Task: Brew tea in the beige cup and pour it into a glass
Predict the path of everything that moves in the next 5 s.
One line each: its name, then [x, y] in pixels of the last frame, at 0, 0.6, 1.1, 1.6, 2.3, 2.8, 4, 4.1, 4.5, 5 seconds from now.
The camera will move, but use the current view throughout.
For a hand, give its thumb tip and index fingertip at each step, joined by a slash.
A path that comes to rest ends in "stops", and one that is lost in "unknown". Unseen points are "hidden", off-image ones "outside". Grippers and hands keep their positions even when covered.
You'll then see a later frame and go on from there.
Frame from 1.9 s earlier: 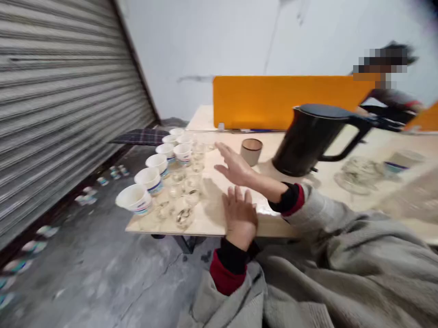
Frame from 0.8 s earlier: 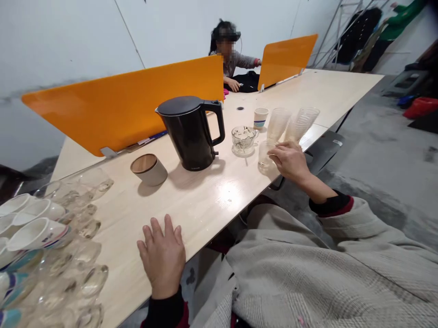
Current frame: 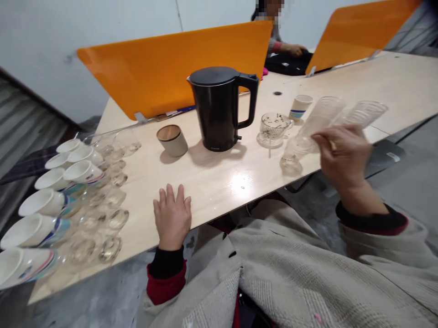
clear plastic cup: [303, 146] [181, 176] [177, 176] [180, 178] stops
beige ceramic tea cup: [173, 143] [173, 143] [173, 143] [173, 143] [173, 143] [175, 145] [195, 200] [194, 202] [194, 204] [198, 199]
round wooden lid: [168, 133] [168, 133] [168, 133] [168, 133] [168, 133] [170, 135] [193, 193] [192, 195] [190, 198] [215, 171]
left hand: [186, 198]/[181, 187] [186, 199]/[175, 187] [186, 200]/[178, 187] [187, 199]/[177, 183] [186, 199]/[177, 185] [189, 199]/[178, 186] [193, 219]/[179, 189] [201, 215]/[180, 187] [204, 211]/[183, 188] [204, 213]/[185, 188]
right hand: [314, 136]/[305, 140] [182, 177]/[183, 180] [182, 181]/[176, 180] [186, 181]/[185, 158] [174, 145]/[181, 122] [168, 145]/[169, 122] [189, 214]/[189, 171] [186, 217]/[187, 172] [184, 215]/[185, 179] [212, 182]/[215, 154]

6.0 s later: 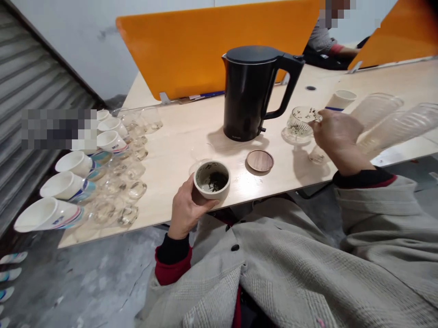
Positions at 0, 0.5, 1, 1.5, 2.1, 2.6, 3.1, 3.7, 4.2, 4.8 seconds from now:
beige ceramic tea cup: [211, 184] [214, 186] [214, 188] [214, 186] [213, 185] [214, 186] [215, 188] [216, 188] [215, 189] [219, 192]
long gold spoon: [311, 118] [322, 116] [271, 166] [227, 173] [215, 176] [223, 186] [224, 178] [225, 170] [224, 184] [238, 178]
left hand: [218, 198]/[200, 172] [220, 202]/[201, 171] [220, 204]/[200, 174] [223, 202]/[201, 173] [222, 203]/[202, 173] [222, 203]/[201, 173] [223, 204]/[202, 174] [223, 203]/[204, 174] [222, 203]/[203, 174] [222, 207]/[203, 176]
right hand: [308, 121]/[317, 120] [329, 116]/[331, 113] [286, 166]/[277, 160] [232, 172]/[229, 178] [218, 173]/[213, 177] [227, 178]/[228, 187] [229, 174]/[229, 182] [221, 165]/[224, 176] [226, 178]/[226, 187] [248, 173]/[241, 178]

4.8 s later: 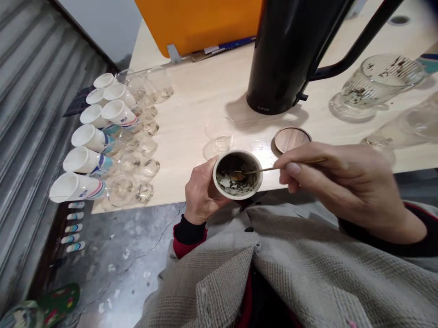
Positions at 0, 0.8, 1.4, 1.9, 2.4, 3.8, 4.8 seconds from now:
beige ceramic tea cup: [236, 178] [237, 178] [233, 172] [232, 168] [230, 169] [226, 167] [229, 167]
long gold spoon: [266, 169] [260, 169] [267, 149] [247, 120] [261, 114] [380, 78] [360, 114]
left hand: [239, 195]/[219, 160] [239, 195]/[219, 160] [241, 191]/[217, 157] [239, 189]/[216, 157] [238, 188]/[216, 157] stops
right hand: [284, 167]/[273, 173] [272, 157]/[270, 165] [290, 132]/[289, 139] [266, 113]/[263, 119] [284, 103]/[276, 109] [398, 65]/[386, 70] [278, 149]/[282, 124]

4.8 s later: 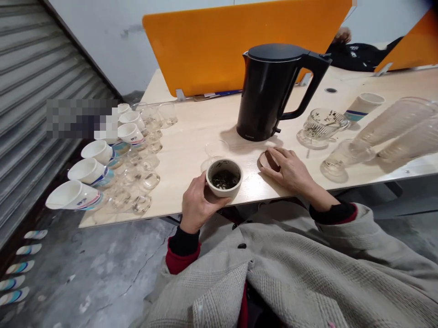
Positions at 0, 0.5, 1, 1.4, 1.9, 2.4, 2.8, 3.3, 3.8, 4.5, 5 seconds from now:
clear plastic cup: [216, 152] [216, 152] [216, 152] [216, 152] [216, 152] [216, 152] [216, 152] [215, 157] [217, 161] stops
beige ceramic tea cup: [224, 180] [225, 182] [222, 186] [226, 184] [233, 119] [211, 127] stops
round wooden lid: [270, 161] [228, 175] [222, 180] [227, 178] [238, 101] [209, 116] stops
left hand: [230, 197]/[212, 171] [235, 198]/[216, 172] [234, 199]/[216, 169] [234, 201]/[216, 168] [233, 201]/[220, 174] [230, 199]/[219, 175] [210, 182]/[204, 165] [212, 171]/[205, 152] [213, 174]/[206, 154] [212, 174]/[207, 156] [213, 175]/[210, 157]
right hand: [263, 167]/[264, 148] [219, 193]/[213, 157] [216, 199]/[210, 166] [223, 196]/[213, 164] [229, 120]/[227, 86] [206, 125]/[205, 114] [209, 123]/[209, 104] [225, 145]/[216, 147] [235, 152]/[224, 149] [298, 120]/[293, 117] [299, 79]/[304, 84]

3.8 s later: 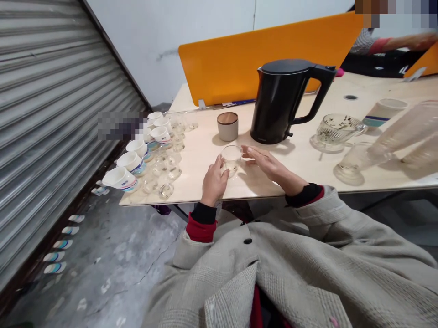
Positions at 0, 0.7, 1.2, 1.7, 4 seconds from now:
black electric kettle: [279, 102] [279, 102] [279, 102] [281, 110] [292, 164]
left hand: [227, 171]/[222, 153] [226, 171]/[223, 155] [227, 171]/[225, 156] [226, 169]/[220, 155] [286, 185]/[283, 174]
right hand: [247, 148]/[238, 148] [307, 123]/[304, 120] [310, 87]/[315, 91] [311, 87]/[305, 99] unknown

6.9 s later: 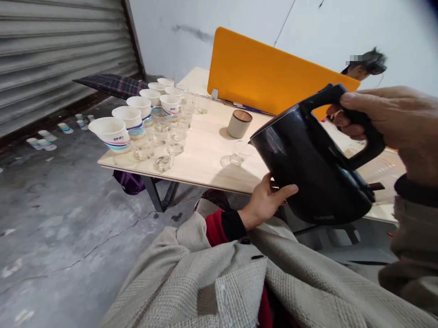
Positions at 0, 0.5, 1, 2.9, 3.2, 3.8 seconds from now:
black electric kettle: [309, 164] [317, 148] [295, 114] stops
left hand: [300, 185]/[287, 177] [279, 179]/[268, 162] [217, 153]/[211, 144] [221, 160]/[217, 147] [226, 160]/[223, 147] [236, 168]/[235, 154]

